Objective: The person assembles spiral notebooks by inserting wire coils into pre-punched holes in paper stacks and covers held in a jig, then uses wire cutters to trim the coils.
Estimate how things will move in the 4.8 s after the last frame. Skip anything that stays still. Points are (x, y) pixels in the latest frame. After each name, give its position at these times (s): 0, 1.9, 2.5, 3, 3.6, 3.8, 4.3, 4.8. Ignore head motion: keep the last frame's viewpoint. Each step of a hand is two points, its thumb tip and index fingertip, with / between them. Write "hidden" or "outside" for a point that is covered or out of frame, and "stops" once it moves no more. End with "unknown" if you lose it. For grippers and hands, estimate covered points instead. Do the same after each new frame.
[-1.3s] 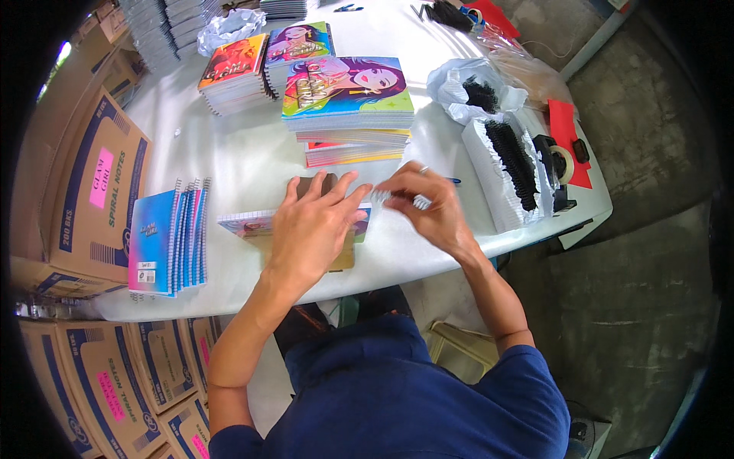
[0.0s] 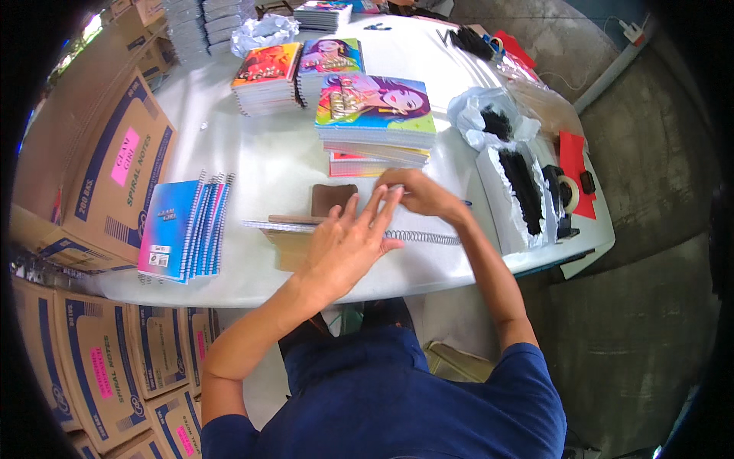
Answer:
Glam Girl notebook: (312, 228) (325, 230) (317, 223) (320, 221) stops
black wire coil: (415, 238) (381, 219) (336, 212) (310, 205) (334, 215) (330, 213) (324, 212) (324, 206)
brown rubbing pad: (334, 199) (341, 203) (325, 171) (331, 193) (332, 195) (324, 195) (304, 197) (296, 197)
left hand: (397, 249)/(399, 200) (335, 226)/(323, 152) (300, 218)/(271, 157) (299, 220)/(298, 181) (294, 219)/(236, 176) (288, 218)/(238, 178) (272, 214)/(241, 181) (262, 214)/(248, 184)
right hand: (386, 198)/(375, 192) (399, 191)/(357, 190) (352, 180)/(323, 154) (355, 240)/(324, 209) (353, 175)/(340, 182) (352, 167)/(331, 180) (320, 179)/(316, 189) (299, 196)/(305, 194)

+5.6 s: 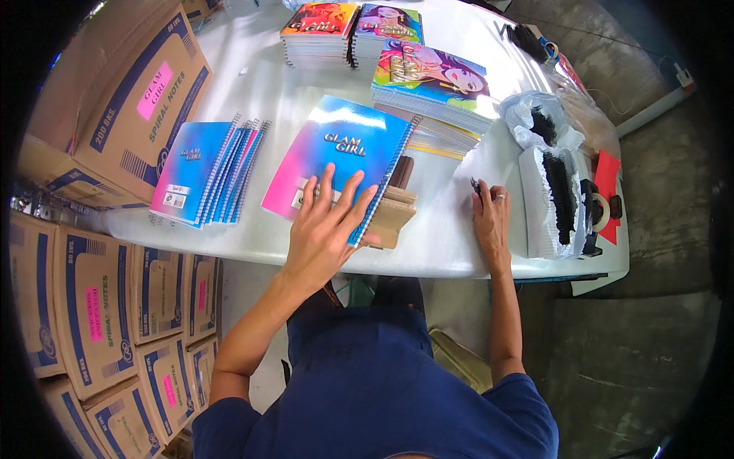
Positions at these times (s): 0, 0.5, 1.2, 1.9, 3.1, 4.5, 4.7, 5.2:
Glam Girl notebook: (338, 164) (335, 170) (225, 126) (219, 129) (186, 173) stops
Glam Girl notebook: (432, 76) (432, 76) (432, 76) (432, 76) (416, 90) (370, 187) (370, 187) (351, 190)
black wire coil: (387, 178) (385, 182) (208, 117) hidden (214, 175) stops
blue-handled wire cutters: (477, 189) (391, 248) (470, 186) (490, 206) stops
left hand: (367, 231)/(373, 188) (360, 220)/(384, 182) (205, 153)/(198, 105) (146, 132)/(169, 94) (328, 96)/(318, 65) (247, 186)/(217, 153) (286, 174)/(243, 123) (426, 208)/(448, 170)
right hand: (469, 202)/(476, 185) (384, 259)/(388, 232) (463, 194)/(464, 186) (259, 155)/(250, 125) (481, 129)/(492, 129) (551, 166)/(552, 159) (559, 157)/(556, 142) (455, 203)/(456, 189)

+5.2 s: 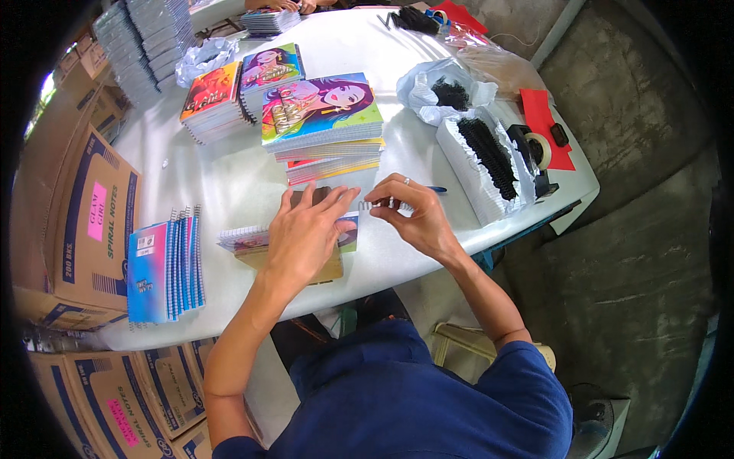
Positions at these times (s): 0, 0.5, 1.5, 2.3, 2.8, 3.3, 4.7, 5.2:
Glam Girl notebook: (284, 239) (283, 241) (287, 239) (289, 241) (291, 240) (299, 239) (312, 234) (311, 231)
black wire coil: (384, 207) (379, 221) (384, 232) (399, 239) (384, 237) (383, 217) (365, 220) (337, 220)
brown rubbing pad: (312, 199) (312, 199) (312, 199) (312, 199) (309, 205) (350, 205) (314, 213) (300, 209)
left hand: (349, 230)/(354, 186) (349, 230)/(354, 192) (349, 243)/(360, 206) (348, 240)/(351, 210) (359, 251)/(368, 207) (336, 242)/(324, 174) (305, 241)/(286, 174) (278, 244)/(246, 176)
right hand: (373, 214)/(368, 201) (373, 231)/(369, 219) (368, 242)/(369, 227) (362, 244)/(363, 231) (333, 220)/(311, 203) (365, 217)/(345, 208) (332, 215)/(312, 207) (306, 215)/(295, 209)

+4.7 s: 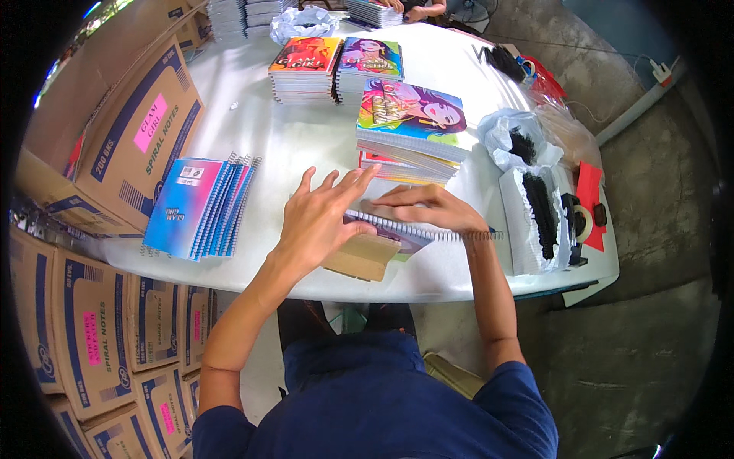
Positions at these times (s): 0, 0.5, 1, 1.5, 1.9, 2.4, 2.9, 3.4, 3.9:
Glam Girl notebook: (367, 228) (367, 226) (364, 222) (363, 222) (360, 213) (336, 198) (332, 202) (231, 174) (178, 203)
black wire coil: (430, 234) (404, 225) (381, 213) (369, 212) (364, 198) (380, 218) (378, 215) (224, 157) (206, 206)
brown rubbing pad: (384, 210) (370, 201) (355, 189) (339, 182) (377, 190) (384, 199) stops
blue-handled wire cutters: (477, 230) (477, 230) (477, 230) (477, 230) (477, 230) (463, 226) (394, 276) (443, 213) (460, 223)
left hand: (365, 233)/(376, 165) (337, 226)/(337, 151) (324, 210)/(301, 162) (322, 209)/(298, 161) (309, 173)/(326, 158) (361, 265)/(362, 217) (355, 250)/(368, 211) (214, 197)/(201, 152) (213, 236)/(212, 190)
right hand: (407, 218)/(383, 204) (382, 209)/(364, 199) (369, 195)/(352, 192) (347, 183)/(334, 185) (378, 217)/(369, 195) (460, 240)/(467, 222) (388, 285)/(388, 261) (440, 219)/(439, 209) (463, 128)/(466, 141)

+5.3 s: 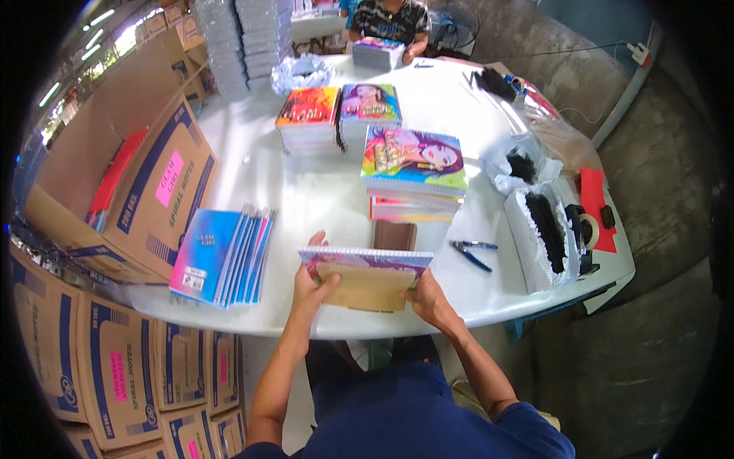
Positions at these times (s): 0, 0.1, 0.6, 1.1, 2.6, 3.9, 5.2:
black wire coil: hidden hidden hidden hidden hidden (442, 256) (448, 276)
left hand: (342, 277)/(321, 236) (338, 278)/(315, 236) (292, 270)/(264, 239) (312, 244)/(287, 203) (375, 271)/(392, 240) (415, 264)/(423, 234) (426, 280)/(431, 246)
right hand: (407, 293)/(406, 264) (420, 282)/(417, 254) (528, 194)/(538, 192) (543, 182)/(547, 184) (532, 233)/(535, 226) (444, 260)/(435, 249) (397, 253)/(392, 236)

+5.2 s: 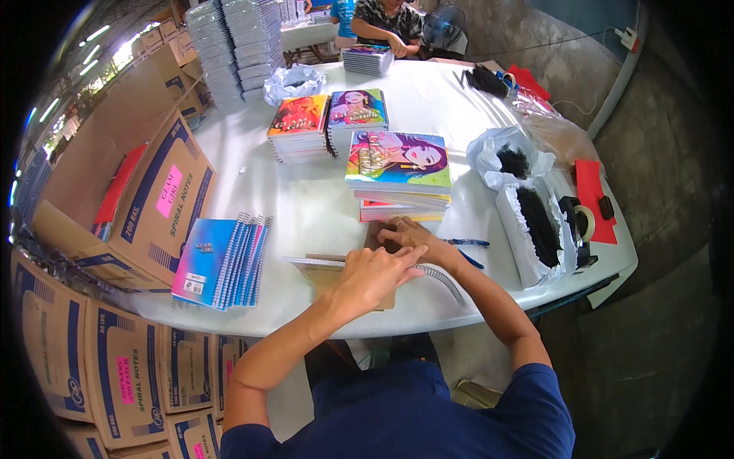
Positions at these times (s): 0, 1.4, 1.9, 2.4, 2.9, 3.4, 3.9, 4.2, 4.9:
Glam Girl notebook: (344, 266) (342, 264) (347, 263) (343, 263) (344, 260) (345, 255) (347, 255) (335, 242) (332, 252)
black wire coil: (436, 274) (430, 259) (406, 251) (387, 253) (370, 254) (352, 246) (347, 245) (340, 222) (372, 258)
brown rubbing pad: (383, 235) (387, 239) (375, 231) (357, 230) (339, 237) (329, 233) (316, 238) (337, 239) (389, 242)
blue-handled wire cutters: (468, 249) (468, 249) (468, 249) (468, 249) (468, 249) (468, 249) (468, 249) (468, 249) (398, 310)
left hand: (414, 279)/(419, 246) (371, 267)/(363, 198) (354, 264)/(341, 198) (328, 263)/(308, 202) (312, 257)/(268, 218) (300, 251)/(264, 222) (298, 252)/(270, 225) (268, 210)/(292, 200) (366, 294)/(363, 257)
right hand: (389, 254)/(383, 238) (403, 241)/(389, 237) (400, 205)/(379, 223) (381, 197)/(356, 216) (342, 236)/(344, 236) (333, 223)/(334, 230) (323, 237)/(328, 235) (390, 260)/(378, 237) (398, 325)/(398, 298)

